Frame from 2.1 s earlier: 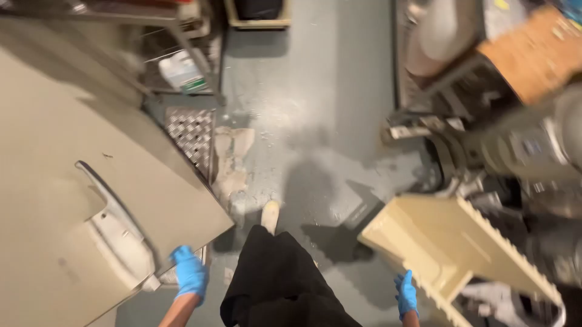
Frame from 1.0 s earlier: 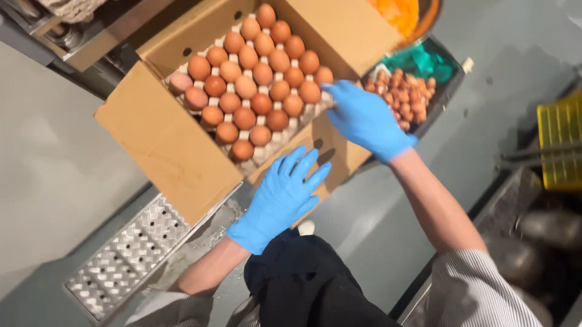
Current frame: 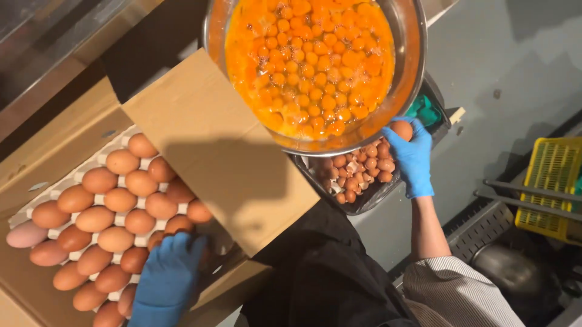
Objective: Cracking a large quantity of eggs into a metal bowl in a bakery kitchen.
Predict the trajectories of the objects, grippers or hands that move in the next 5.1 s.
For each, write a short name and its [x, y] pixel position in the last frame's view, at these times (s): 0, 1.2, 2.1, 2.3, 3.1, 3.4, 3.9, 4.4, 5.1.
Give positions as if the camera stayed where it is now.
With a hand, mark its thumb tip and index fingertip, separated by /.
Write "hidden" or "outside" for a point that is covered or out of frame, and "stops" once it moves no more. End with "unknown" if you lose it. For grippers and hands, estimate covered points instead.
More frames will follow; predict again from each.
brown egg: [202, 252] [385, 127] [379, 74] [435, 134] hidden hidden hidden hidden hidden
brown egg: [200, 211] hidden hidden hidden [388, 131] [363, 108] [396, 95] hidden hidden
brown egg: [180, 190] [180, 190] [180, 190] [180, 190] hidden hidden [172, 207] [384, 151] [384, 94]
brown egg: [162, 169] [162, 169] [162, 169] [162, 169] [162, 169] [162, 169] [162, 169] [162, 169] [148, 186]
left hand: [199, 252]/[209, 224] [390, 152]/[392, 82] [210, 233]/[208, 218] [211, 235]/[201, 213] [210, 222]/[189, 210] [177, 219]/[174, 200] [189, 226]/[176, 194] [329, 198]/[299, 119] [171, 186]/[156, 163]
right hand: [386, 129]/[391, 123] [356, 158]/[392, 105] [363, 76]/[379, 59] [422, 124]/[433, 113] [367, 137]/[384, 118] [339, 115]/[357, 106] [375, 94]/[396, 69] [346, 156]/[364, 132] [371, 89]/[384, 75]

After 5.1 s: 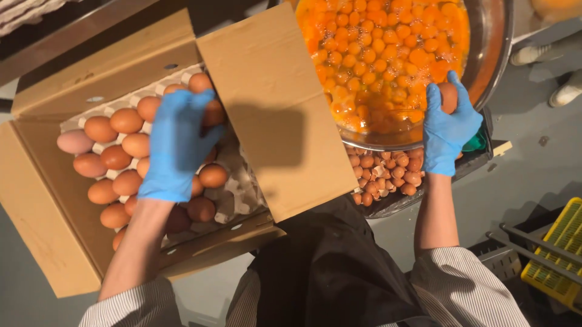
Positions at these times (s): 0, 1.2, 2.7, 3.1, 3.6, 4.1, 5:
brown egg: [213, 113] [451, 111] hidden hidden hidden hidden hidden
brown egg: [176, 90] hidden [298, 107] [409, 144] [429, 93] hidden hidden
brown egg: [187, 125] [187, 125] [187, 125] [189, 122] [191, 120] [189, 93] [222, 174]
left hand: [219, 127]/[214, 100] [202, 94]/[192, 70] [311, 126]/[296, 87] [249, 115]/[229, 82] [199, 126]/[185, 117] [201, 103]/[188, 84] [233, 187]/[221, 157]
right hand: [435, 88]/[453, 77] [434, 103]/[452, 89] [414, 149]/[503, 117] [399, 139]/[416, 132] [412, 85]/[442, 68] [433, 78]/[444, 67] [360, 103]/[361, 94]

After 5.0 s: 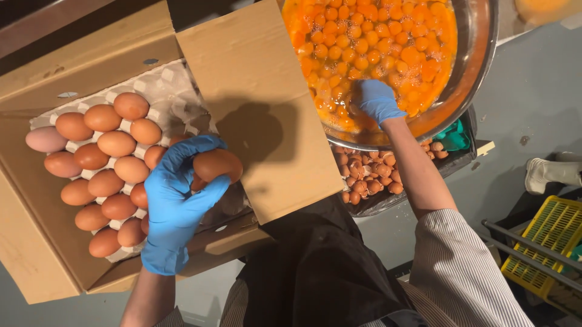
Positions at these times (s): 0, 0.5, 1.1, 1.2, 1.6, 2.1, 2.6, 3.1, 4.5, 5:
brown egg: hidden hidden [335, 100] [343, 98] [368, 92] [403, 83] [409, 76] [521, 135] hidden hidden
brown egg: [217, 166] [217, 167] [219, 168] [215, 169] [213, 172] [215, 169] [215, 169] [205, 174] [189, 205] [348, 131]
left hand: [228, 180]/[216, 149] [228, 182]/[217, 149] [229, 183]/[219, 151] [227, 183]/[216, 152] [226, 182]/[218, 156] [227, 184]/[221, 165] [220, 184]/[209, 149] [222, 181]/[210, 146] [184, 208]/[173, 175] [347, 157]/[350, 97]
right hand: [354, 100]/[355, 91] [343, 99]/[346, 82] [334, 107]/[338, 95] [344, 106]/[349, 99] [371, 102]/[377, 98] [389, 87]/[395, 82] [391, 78]/[403, 62] [507, 117]/[537, 109] [419, 104]/[421, 95] [459, 157]/[464, 155]

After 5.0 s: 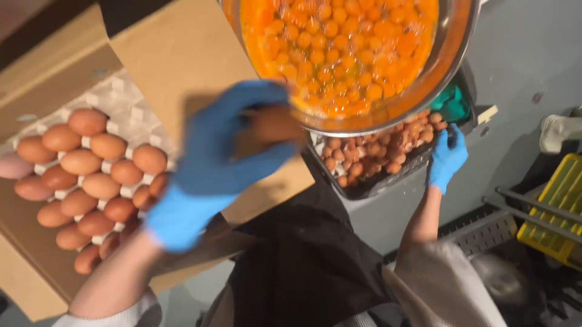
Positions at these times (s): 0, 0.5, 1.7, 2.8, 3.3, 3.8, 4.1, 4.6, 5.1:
brown egg: [271, 127] [398, 105] hidden hidden hidden hidden hidden hidden hidden
brown egg: [150, 159] [150, 159] [328, 135] [384, 83] hidden hidden hidden hidden hidden
brown egg: [161, 184] [161, 184] [161, 184] [155, 177] [339, 125] [394, 115] [406, 71] hidden hidden
brown egg: [87, 122] [87, 122] [87, 122] [87, 122] [87, 122] [84, 124] [83, 125] [216, 128] [384, 128]
brown egg: [107, 146] [107, 146] [107, 146] [107, 146] [107, 146] [107, 146] [107, 146] [107, 146] [95, 149]
left hand: [292, 152]/[285, 87] [353, 124]/[330, 59] [332, 162]/[324, 91] [165, 195]/[155, 172] [346, 142]/[346, 70] [155, 133]/[124, 95] [91, 138]/[69, 127] [228, 150]/[210, 110] [155, 141]/[134, 103]
right hand: [441, 131]/[447, 129] [374, 100]/[390, 91] [323, 135]/[349, 104] [375, 75]/[392, 65] [372, 137]/[443, 88] [382, 115]/[402, 110] [393, 63]/[391, 56] [375, 127]/[422, 91] [369, 131]/[396, 120]

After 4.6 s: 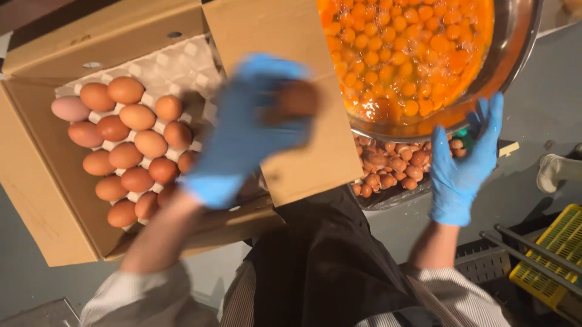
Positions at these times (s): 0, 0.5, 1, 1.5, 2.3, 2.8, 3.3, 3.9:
brown egg: [296, 100] [431, 137] [477, 94] hidden hidden hidden hidden hidden
brown egg: [168, 108] [160, 105] [153, 102] [440, 144] [474, 78] hidden hidden hidden
brown egg: [178, 135] [178, 135] [178, 135] [178, 135] [171, 120] [414, 115] [429, 128] [462, 156]
left hand: [303, 124]/[297, 80] [257, 96]/[253, 55] [166, 106]/[153, 94] [422, 165]/[420, 117] [191, 125]/[178, 97] [424, 142]/[434, 69] [221, 139]/[200, 94] [205, 169]/[186, 157]
right hand: [436, 131]/[497, 102] [417, 138]/[448, 130] [465, 86]/[465, 80] [413, 130]/[441, 112] [468, 56]/[467, 54] [447, 140]/[530, 121] [418, 127]/[437, 123] [451, 156]/[490, 143]

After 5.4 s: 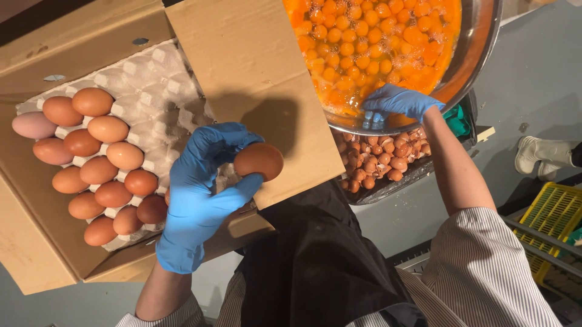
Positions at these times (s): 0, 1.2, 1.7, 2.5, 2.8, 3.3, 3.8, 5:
brown egg: [258, 162] hidden [461, 88] hidden hidden hidden hidden hidden
brown egg: [178, 197] [178, 197] [175, 200] [417, 120] [434, 77] [466, 106] hidden hidden
brown egg: [92, 102] [92, 102] [92, 102] [101, 100] [103, 99] [150, 75] [421, 126] hidden
light brown egg: [107, 129] [107, 129] [107, 129] [107, 129] [107, 129] [107, 129] [107, 129] [247, 108]
left hand: [256, 180]/[242, 136] [159, 139]/[135, 108] [187, 214]/[180, 186] [164, 114]/[137, 89] [110, 116]/[90, 99] [170, 103]/[146, 66] [412, 140]/[410, 71] [256, 127]/[233, 73]
right hand: [367, 107]/[364, 109] [397, 115]/[411, 112] [440, 79]/[468, 61] [399, 117]/[424, 112] [419, 64]/[421, 70] [455, 100]/[450, 109] [400, 122]/[424, 102] [432, 138]/[473, 128]

